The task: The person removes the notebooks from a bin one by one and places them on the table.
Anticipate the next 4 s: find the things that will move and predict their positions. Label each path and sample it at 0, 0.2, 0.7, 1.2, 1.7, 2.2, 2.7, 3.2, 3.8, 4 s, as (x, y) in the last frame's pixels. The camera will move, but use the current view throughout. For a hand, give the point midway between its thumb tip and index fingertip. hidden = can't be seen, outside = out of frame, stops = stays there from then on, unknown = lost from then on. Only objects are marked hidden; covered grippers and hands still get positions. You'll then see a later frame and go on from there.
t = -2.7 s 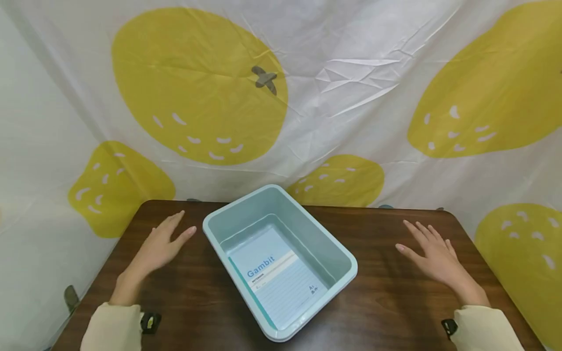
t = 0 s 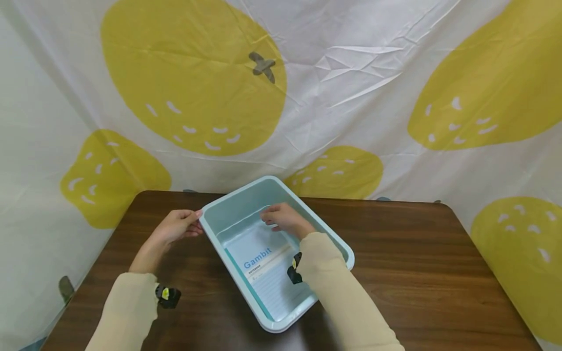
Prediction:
light blue Gambit notebook: (272, 267) (272, 267) (272, 267) (272, 266) (270, 264) (272, 262) (269, 257) (269, 235) (269, 219) (274, 205)
right hand: (266, 213) (271, 215) (276, 219) (277, 219) (276, 216) (278, 216) (280, 209) (292, 194) (304, 175) (311, 163)

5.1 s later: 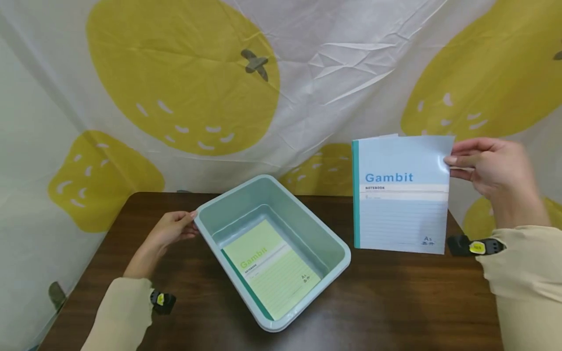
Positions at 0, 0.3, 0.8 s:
light blue Gambit notebook: (401, 195) (401, 230) (382, 241)
right hand: (439, 154) (429, 193) (402, 204)

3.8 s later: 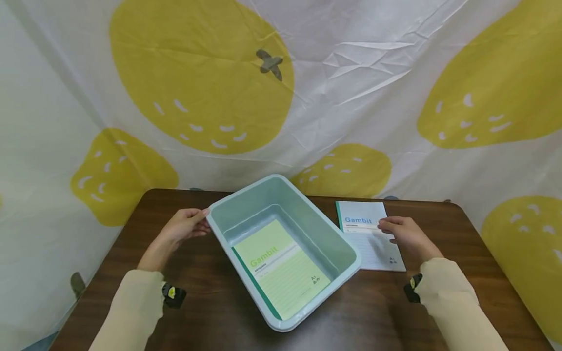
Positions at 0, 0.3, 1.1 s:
right hand: (377, 220) (374, 201) (324, 174)

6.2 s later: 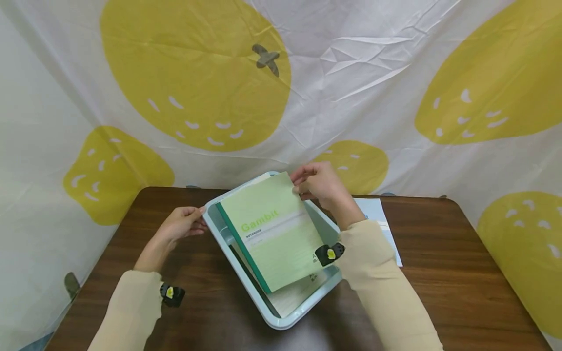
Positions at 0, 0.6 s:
light green Gambit notebook: (273, 231) (278, 203)
right hand: (294, 185) (307, 155)

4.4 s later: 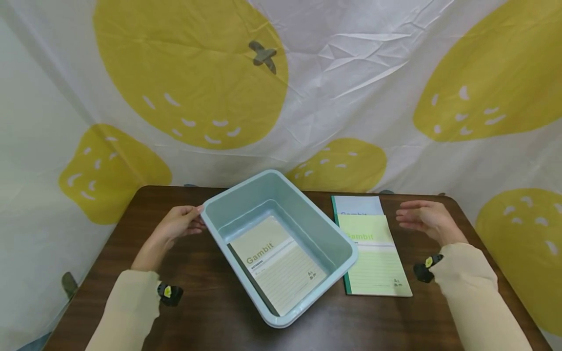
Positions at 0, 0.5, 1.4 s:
right hand: (397, 207) (393, 190) (352, 164)

